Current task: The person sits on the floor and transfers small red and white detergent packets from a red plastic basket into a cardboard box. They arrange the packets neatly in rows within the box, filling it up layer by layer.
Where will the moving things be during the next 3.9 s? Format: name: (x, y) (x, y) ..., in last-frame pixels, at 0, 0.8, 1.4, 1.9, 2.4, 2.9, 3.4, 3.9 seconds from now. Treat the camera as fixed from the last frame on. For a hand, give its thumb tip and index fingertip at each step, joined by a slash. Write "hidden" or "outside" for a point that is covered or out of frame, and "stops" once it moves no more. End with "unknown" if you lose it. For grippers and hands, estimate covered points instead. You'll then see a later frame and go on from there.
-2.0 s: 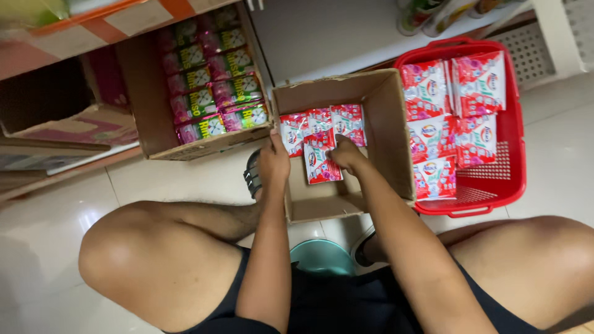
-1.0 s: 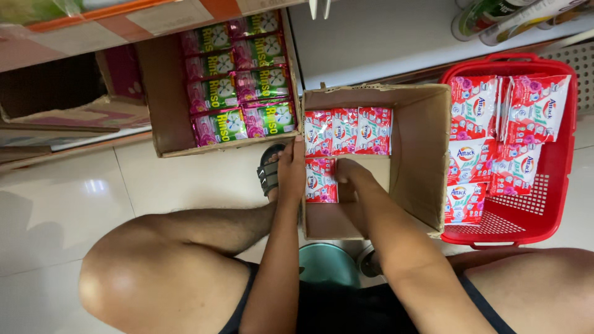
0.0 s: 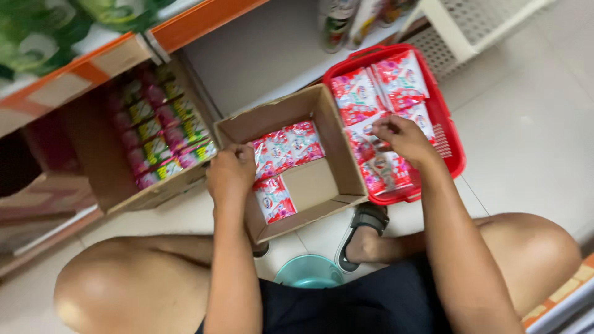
red and white detergent packet: (385, 173) (383, 171) (396, 167) (377, 164) (309, 161) (294, 171) (298, 188) (295, 196)
left hand: (249, 147)/(245, 152) (314, 163)/(314, 153) (314, 163)/(316, 154) (361, 172)/(365, 132) (311, 155)/(308, 146) (289, 160)/(285, 155) (296, 180)/(289, 174) (292, 187)/(289, 182)
right hand: (372, 129)/(374, 123) (393, 175)/(402, 167) (414, 162)/(416, 150) (386, 153)/(384, 133) (348, 146)/(354, 128) (340, 152)/(348, 138) stops

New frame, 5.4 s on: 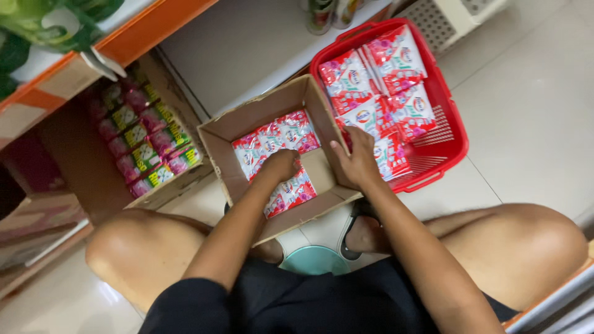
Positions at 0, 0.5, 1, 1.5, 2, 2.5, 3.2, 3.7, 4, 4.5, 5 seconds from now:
red and white detergent packet: (391, 156) (391, 156) (376, 163) (382, 131) (321, 152) (298, 150) (306, 160) (317, 170) stops
left hand: (298, 167)/(297, 160) (288, 185)/(289, 173) (286, 192)/(286, 180) (289, 185)/(289, 172) (295, 151)/(290, 139) (292, 150)/(285, 140) (298, 161)/(293, 159) (312, 171)/(309, 166) (314, 171)/(304, 165) (306, 174)/(301, 173) (315, 183)/(314, 177)
right hand: (332, 144)/(344, 129) (375, 139)/(373, 147) (370, 141)/(369, 146) (399, 129)/(407, 133) (343, 154)/(347, 152) (337, 144)/(338, 137) (342, 136)/(345, 119) (342, 135)/(344, 120) stops

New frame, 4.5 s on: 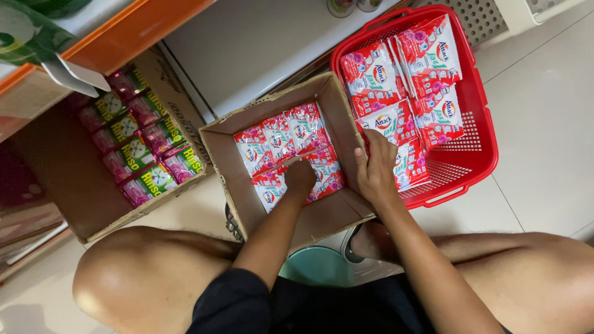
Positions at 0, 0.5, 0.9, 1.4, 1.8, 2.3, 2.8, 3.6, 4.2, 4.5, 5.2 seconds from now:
red and white detergent packet: (429, 56) (429, 56) (429, 56) (429, 56) (429, 56) (429, 56) (444, 84) (320, 164) (297, 154) (280, 151) (261, 145)
left hand: (312, 175)/(307, 172) (321, 184)/(319, 176) (326, 176)/(323, 168) (321, 188)/(319, 175) (305, 206)/(304, 191) (311, 195)/(308, 183) (308, 193)/(310, 182) (306, 180)/(294, 154) (250, 174)/(249, 168) (221, 196)/(220, 191) (232, 193)/(232, 189)
right hand: (359, 149)/(363, 131) (357, 149)/(361, 132) (358, 149)/(361, 133) (363, 146)/(368, 132) (415, 124)/(406, 126) (435, 91)/(421, 102) (466, 111)/(467, 113) (335, 159)/(336, 138) (305, 161)/(310, 143) (291, 153)/(291, 139) (267, 148)/(269, 140)

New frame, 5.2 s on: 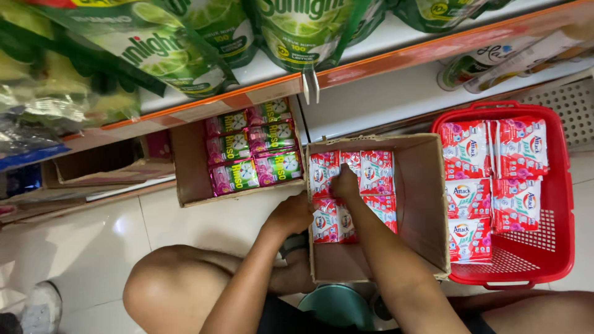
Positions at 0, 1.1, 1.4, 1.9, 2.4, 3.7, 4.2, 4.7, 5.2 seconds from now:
red and white detergent packet: (523, 147) (523, 147) (523, 147) (523, 147) (523, 147) (524, 187) (428, 210) (366, 182) (356, 174)
left hand: (314, 209)/(312, 205) (322, 222)/(325, 218) (349, 229)/(354, 223) (374, 242)/(373, 229) (364, 233)/(361, 229) (373, 238)/(375, 222) (412, 232)/(401, 198) (363, 190)/(356, 180) (349, 181)/(344, 173)
right hand: (333, 179)/(337, 172) (343, 186)/(341, 173) (387, 189)/(386, 171) (503, 199)/(495, 191) (518, 180)/(502, 182) (571, 217)/(566, 227) (465, 211)/(468, 192) (446, 202)/(461, 184) (427, 197)/(451, 176)

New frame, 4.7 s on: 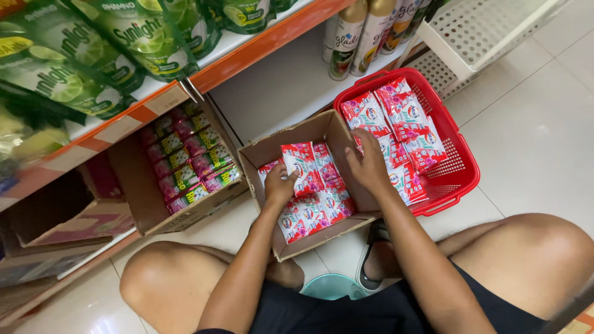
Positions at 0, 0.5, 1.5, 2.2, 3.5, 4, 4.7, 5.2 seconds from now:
red and white detergent packet: (302, 168) (299, 169) (291, 174) stops
red and white detergent packet: (405, 113) (405, 113) (405, 113) (405, 113) (405, 113) (405, 113) (401, 125) (337, 160)
left hand: (297, 172)/(290, 167) (292, 175)/(287, 170) (283, 181)/(276, 177) (291, 181)/(283, 167) (320, 189)/(315, 176) (330, 205)/(327, 195) (333, 202)/(331, 194) (323, 172)/(310, 154)
right hand: (348, 150)/(351, 133) (340, 155)/(350, 133) (335, 155)/(346, 133) (332, 155)/(344, 132) (339, 156)/(349, 138) (408, 140)/(400, 148) (426, 136)/(428, 135) (350, 155)/(348, 139)

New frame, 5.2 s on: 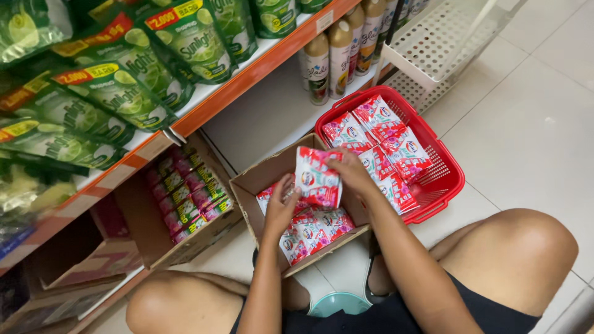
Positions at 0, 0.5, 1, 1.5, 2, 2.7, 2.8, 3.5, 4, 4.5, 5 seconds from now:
red and white detergent packet: (318, 177) (319, 196) (304, 201) (312, 187) (313, 183) stops
left hand: (301, 189)/(290, 174) (303, 195)/(303, 194) (292, 205)/(292, 201) (304, 192)/(300, 187) (306, 184)/(302, 181) (316, 202)/(312, 184) (314, 197)/(311, 182) (325, 201)/(323, 193) (334, 225)/(332, 219) stops
right hand: (326, 171)/(324, 156) (315, 173)/(318, 157) (331, 165)/(335, 151) (324, 163)/(333, 146) (322, 165)/(330, 145) (319, 166)/(328, 149) (319, 167)/(327, 149) (325, 164)/(331, 150) (348, 156)/(350, 154) (349, 151)/(369, 144) (356, 150)/(366, 148)

